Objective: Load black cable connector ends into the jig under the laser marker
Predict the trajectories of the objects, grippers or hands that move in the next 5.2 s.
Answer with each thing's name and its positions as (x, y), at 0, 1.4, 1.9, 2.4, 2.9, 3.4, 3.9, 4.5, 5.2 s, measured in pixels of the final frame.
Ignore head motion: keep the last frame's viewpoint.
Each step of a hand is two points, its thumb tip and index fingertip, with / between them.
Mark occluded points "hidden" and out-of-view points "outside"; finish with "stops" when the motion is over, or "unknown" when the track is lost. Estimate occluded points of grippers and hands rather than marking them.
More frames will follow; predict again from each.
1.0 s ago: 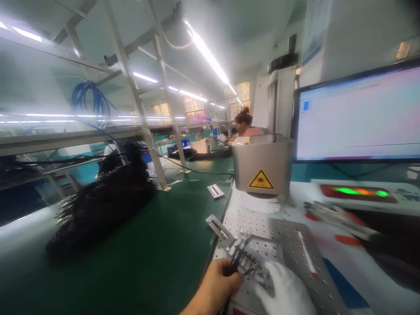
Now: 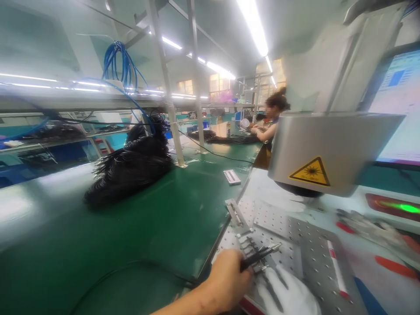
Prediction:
bunch of black cables with metal connectors: (253, 259) (239, 243) (243, 247) (251, 254) (248, 256) (243, 245) (246, 250) (249, 253) (241, 249)
left hand: (249, 272)/(244, 279) (241, 257)/(236, 256) (247, 266)/(242, 264) (247, 268)/(242, 269) (247, 271)/(243, 272) (241, 258)/(238, 255) (239, 264)/(241, 263) (239, 266)/(243, 265) (241, 250)/(241, 253)

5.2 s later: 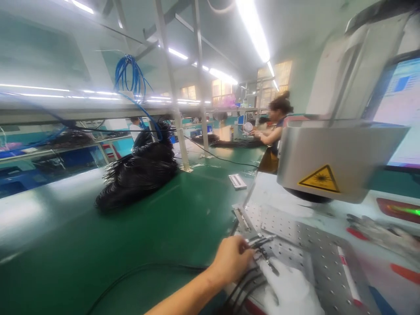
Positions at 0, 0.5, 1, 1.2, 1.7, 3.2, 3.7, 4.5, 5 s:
bunch of black cables with metal connectors: (251, 254) (249, 253) (249, 255) (251, 257) (251, 259) (250, 258) (252, 261) (253, 260) (253, 263)
left hand: (251, 255)/(251, 258) (247, 259)/(242, 261) (240, 261)/(239, 263) (238, 262)/(240, 264) (239, 263)/(242, 265) (243, 246)/(241, 258) (245, 250)/(241, 259) (246, 250)/(244, 260) (247, 251)/(245, 260)
right hand: (281, 286)/(262, 263) (279, 286)/(262, 262) (277, 285)/(261, 263) (278, 285)/(262, 263) (278, 285)/(261, 261) (276, 285)/(258, 253) (275, 283)/(257, 255) (275, 272)/(256, 251) (276, 273)/(256, 251)

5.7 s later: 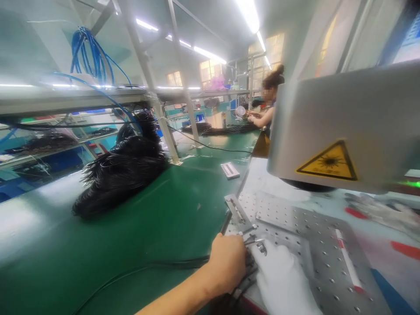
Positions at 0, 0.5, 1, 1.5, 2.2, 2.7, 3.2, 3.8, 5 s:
bunch of black cables with metal connectors: (249, 262) (247, 264) (250, 267) (243, 262) (240, 261) (242, 261) (244, 261) (243, 263) (244, 277)
left hand: (242, 251)/(241, 257) (241, 245)/(242, 254) (242, 243)/(245, 254) (240, 243)/(239, 253) (231, 232)/(235, 236) (232, 236)/(235, 246) (232, 238)/(236, 250) (236, 241)/(240, 248) (255, 262)/(262, 253)
right hand: (270, 266)/(252, 250) (261, 261)/(250, 243) (262, 262)/(249, 241) (260, 261)/(246, 238) (263, 264)/(245, 236) (264, 264)/(247, 241) (263, 264)/(247, 242) (262, 259)/(247, 238) (295, 255)/(279, 243)

